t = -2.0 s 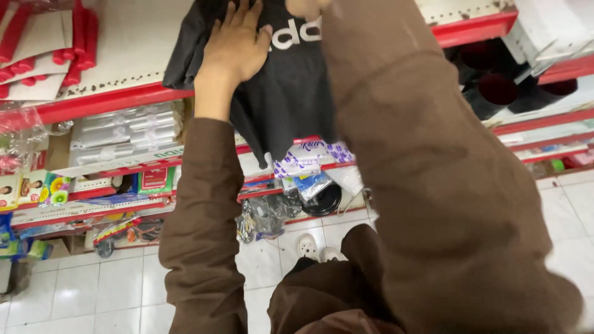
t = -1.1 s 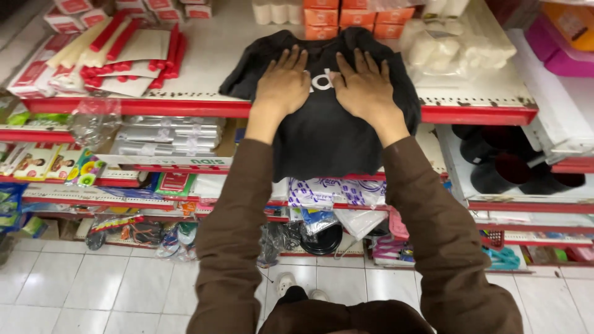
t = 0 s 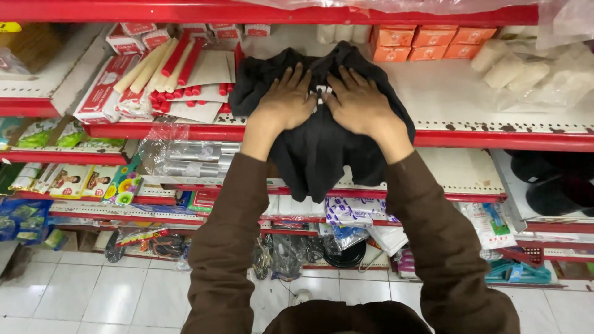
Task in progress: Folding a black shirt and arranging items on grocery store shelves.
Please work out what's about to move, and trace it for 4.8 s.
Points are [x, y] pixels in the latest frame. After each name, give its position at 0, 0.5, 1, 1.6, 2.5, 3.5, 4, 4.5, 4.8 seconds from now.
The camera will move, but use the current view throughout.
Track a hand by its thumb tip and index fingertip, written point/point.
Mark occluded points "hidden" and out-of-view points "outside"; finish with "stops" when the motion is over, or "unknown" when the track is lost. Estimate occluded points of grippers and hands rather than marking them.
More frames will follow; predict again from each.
black Adidas T-shirt: [320, 113] [349, 126] [347, 121] [381, 121] [364, 122] [370, 110] [389, 114] [383, 110] [397, 124]
left hand: [314, 93]/[307, 73] [345, 111]/[332, 88] [335, 100]/[332, 77] [372, 104]/[375, 81] [353, 108]/[357, 86] [363, 93]/[349, 69] [387, 102]/[386, 75] [368, 84]/[349, 62] [396, 107]/[392, 82]
right hand: [328, 93]/[331, 78] [368, 111]/[365, 97] [357, 105]/[357, 89] [396, 98]/[400, 83] [385, 105]/[394, 86] [390, 88]/[392, 69] [403, 91]/[405, 79] [406, 87]/[404, 67] [416, 103]/[423, 85]

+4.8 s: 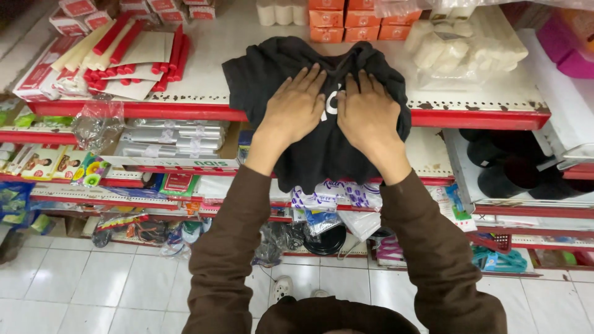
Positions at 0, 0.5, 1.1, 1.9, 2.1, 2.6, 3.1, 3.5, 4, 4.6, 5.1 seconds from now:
black Adidas T-shirt: [327, 113] [306, 98] [292, 105] [269, 105] [245, 102] [270, 115] [251, 108] [296, 104] [254, 104] [243, 106] [306, 111]
left hand: [322, 96]/[323, 72] [294, 73]/[283, 50] [274, 80]/[272, 58] [260, 84]/[268, 61] [238, 80]/[231, 56] [255, 102]/[245, 79] [243, 88]/[234, 63] [290, 93]/[288, 65] [236, 84]/[233, 58] [230, 85]/[229, 59] [303, 98]/[308, 71]
right hand: [341, 93]/[351, 76] [320, 78]/[320, 58] [297, 83]/[309, 64] [276, 87]/[297, 68] [246, 91]/[258, 70] [281, 102]/[299, 83] [262, 91]/[275, 71] [309, 81]/[331, 63] [276, 82]/[290, 63] [250, 86]/[261, 69] [327, 86]/[343, 68]

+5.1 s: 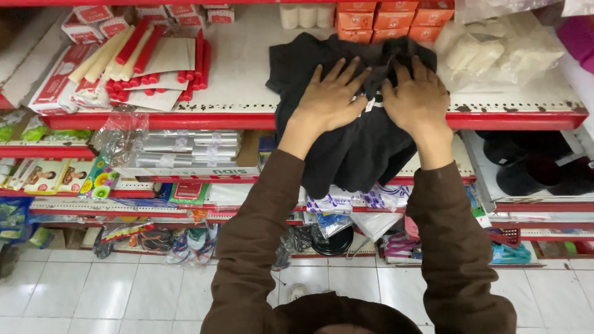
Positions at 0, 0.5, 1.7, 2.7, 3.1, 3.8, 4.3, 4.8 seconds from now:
black Adidas T-shirt: [362, 111] [304, 121] [309, 116] [298, 113] [332, 111] [289, 118] [329, 123] [341, 113]
left hand: [364, 98]/[365, 70] [304, 109]/[302, 87] [308, 96]/[303, 74] [285, 88]/[283, 62] [325, 85]/[295, 62] [279, 89]/[262, 68] [317, 101]/[307, 72] [330, 89]/[313, 61]
right hand: [387, 84]/[400, 64] [315, 96]/[325, 79] [317, 89]/[342, 67] [313, 90]/[334, 67] [355, 89]/[364, 66] [301, 93]/[312, 71] [361, 100]/[374, 77] [377, 92]/[385, 71]

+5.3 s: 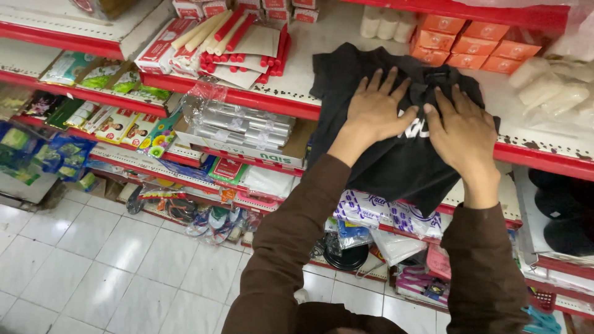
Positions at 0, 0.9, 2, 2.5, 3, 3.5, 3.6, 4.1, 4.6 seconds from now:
black Adidas T-shirt: [401, 128] [333, 119] [350, 129] [380, 137] [381, 157] [357, 166] [343, 174] [200, 244] [146, 228]
left hand: [414, 110]/[404, 79] [333, 90]/[314, 61] [350, 95]/[343, 79] [374, 102]/[364, 79] [349, 127]/[345, 107] [333, 135]/[341, 122] [313, 149]/[320, 139] [167, 227]/[167, 222] [81, 229]/[81, 212]
right hand: [429, 109]/[440, 91] [358, 104]/[366, 87] [372, 103]/[372, 88] [414, 112]/[417, 95] [432, 138]/[435, 119] [409, 148]/[413, 137] [398, 171]/[402, 156] [240, 217]/[240, 206] [186, 203]/[189, 194]

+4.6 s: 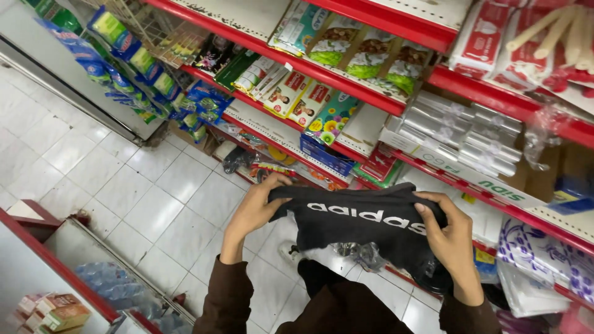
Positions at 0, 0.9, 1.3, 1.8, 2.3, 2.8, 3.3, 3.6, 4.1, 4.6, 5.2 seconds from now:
black Adidas T-shirt: [362, 223] outside outside outside outside outside outside outside outside outside outside
left hand: [283, 202]/[289, 185] outside outside outside outside outside outside outside outside outside outside
right hand: [417, 207]/[417, 196] outside outside outside outside outside outside outside outside outside outside

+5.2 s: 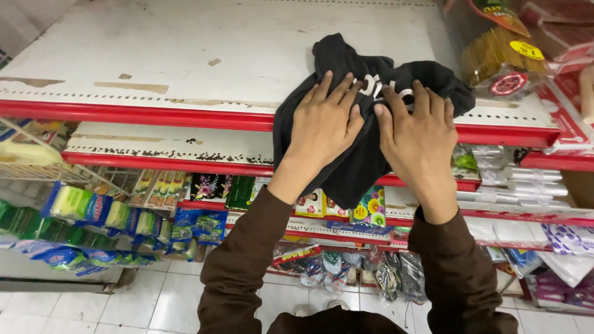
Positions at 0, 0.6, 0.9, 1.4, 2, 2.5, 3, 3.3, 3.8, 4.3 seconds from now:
black Adidas T-shirt: [364, 111] [202, 103] [134, 99] [198, 104] [370, 115] [258, 95] [358, 108] [376, 100] [379, 107] [356, 108]
left hand: [355, 107]/[357, 80] [171, 89]/[180, 67] [99, 76]/[102, 58] [168, 84]/[148, 67] [365, 109]/[374, 72] [233, 70]/[210, 51] [350, 99]/[335, 70] [373, 76]/[361, 51] [369, 86]/[358, 61] [337, 98]/[343, 77]
right hand: [377, 105]/[386, 89] [201, 98]/[225, 70] [146, 105]/[137, 71] [215, 112]/[230, 81] [383, 103]/[426, 94] [254, 73]/[271, 44] [379, 97]/[395, 75] [392, 69]/[407, 51] [397, 88]/[408, 66] [358, 91]/[380, 72]

